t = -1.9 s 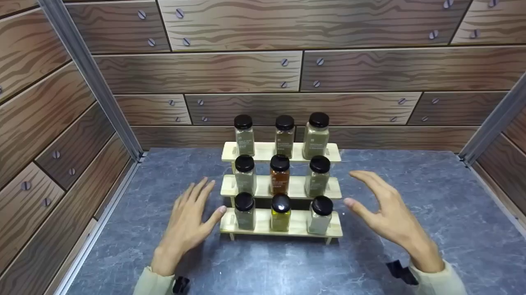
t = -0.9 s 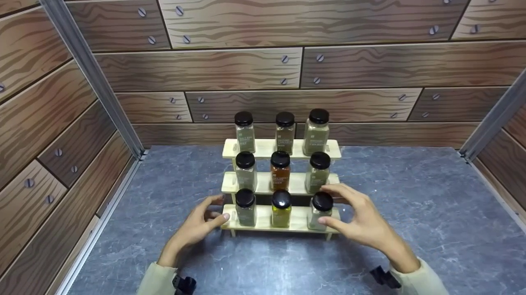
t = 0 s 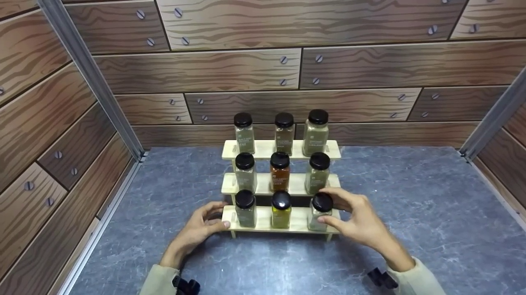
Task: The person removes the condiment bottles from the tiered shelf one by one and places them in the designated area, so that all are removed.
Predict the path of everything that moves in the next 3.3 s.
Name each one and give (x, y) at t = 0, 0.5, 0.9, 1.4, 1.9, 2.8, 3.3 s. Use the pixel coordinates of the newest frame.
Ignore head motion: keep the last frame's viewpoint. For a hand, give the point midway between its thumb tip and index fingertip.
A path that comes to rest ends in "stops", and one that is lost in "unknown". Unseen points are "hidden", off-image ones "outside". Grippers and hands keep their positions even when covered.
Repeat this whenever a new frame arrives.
white spice bottle with black cap: (320, 212) (325, 208) (336, 200) (348, 189) (358, 173) (356, 170) (353, 178)
right hand: (324, 209) (329, 205) (342, 196) (354, 186) (364, 170) (362, 167) (359, 176)

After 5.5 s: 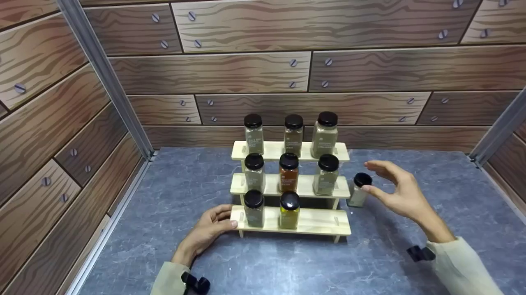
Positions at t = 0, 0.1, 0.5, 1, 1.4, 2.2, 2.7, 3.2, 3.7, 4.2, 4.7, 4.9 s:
yellow spice bottle with black cap: (289, 211) (289, 211) (289, 211) (289, 211) (289, 211) (289, 211) (289, 211) (288, 211) (294, 210) (310, 206) (329, 204) (339, 202)

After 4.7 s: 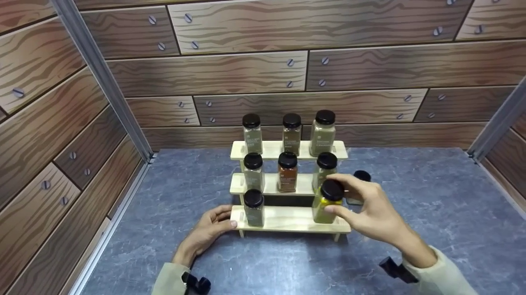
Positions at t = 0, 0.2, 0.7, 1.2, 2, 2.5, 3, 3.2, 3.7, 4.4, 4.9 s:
yellow spice bottle with black cap: (328, 202) (338, 199) (371, 187) (385, 180) (389, 177) (382, 183) (381, 188) stops
right hand: (331, 198) (342, 195) (376, 184) (388, 177) (391, 173) (386, 180) (385, 185) (386, 185) (386, 173) (346, 182) (312, 192)

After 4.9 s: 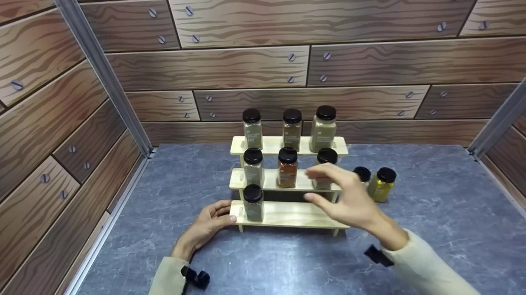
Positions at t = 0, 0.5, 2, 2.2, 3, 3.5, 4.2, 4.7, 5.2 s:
dark gray spice bottle with black cap: (253, 203) (253, 203) (256, 205) (265, 205) (297, 210) (319, 209) (362, 201) (394, 187) (411, 181)
right hand: (311, 188) (282, 197) (261, 202) (269, 204) (301, 208) (323, 208) (365, 200) (399, 185) (417, 179)

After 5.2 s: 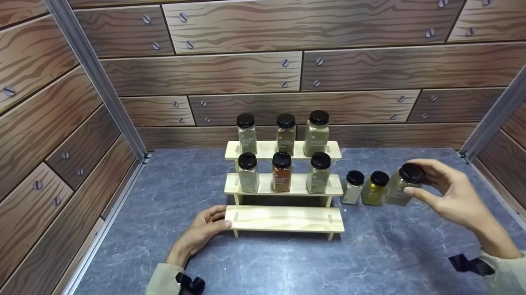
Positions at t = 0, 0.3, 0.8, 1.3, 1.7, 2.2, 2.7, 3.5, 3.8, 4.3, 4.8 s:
right hand: (409, 182) (415, 177) (415, 173) (408, 178) (405, 183) (402, 186) (403, 187) (401, 171) (386, 170) (355, 170) (333, 172)

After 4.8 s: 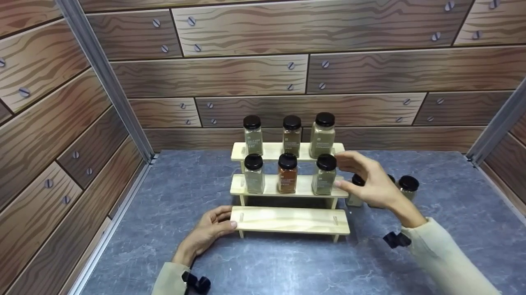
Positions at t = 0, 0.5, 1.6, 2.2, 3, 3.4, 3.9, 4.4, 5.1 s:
green spice bottle with black cap: (324, 175) (324, 174) (330, 174) (345, 174) (362, 180) (366, 186) (364, 196) (363, 204) (361, 207)
right hand: (339, 173) (332, 173) (340, 171) (354, 172) (371, 177) (375, 184) (373, 196) (372, 202) (370, 205)

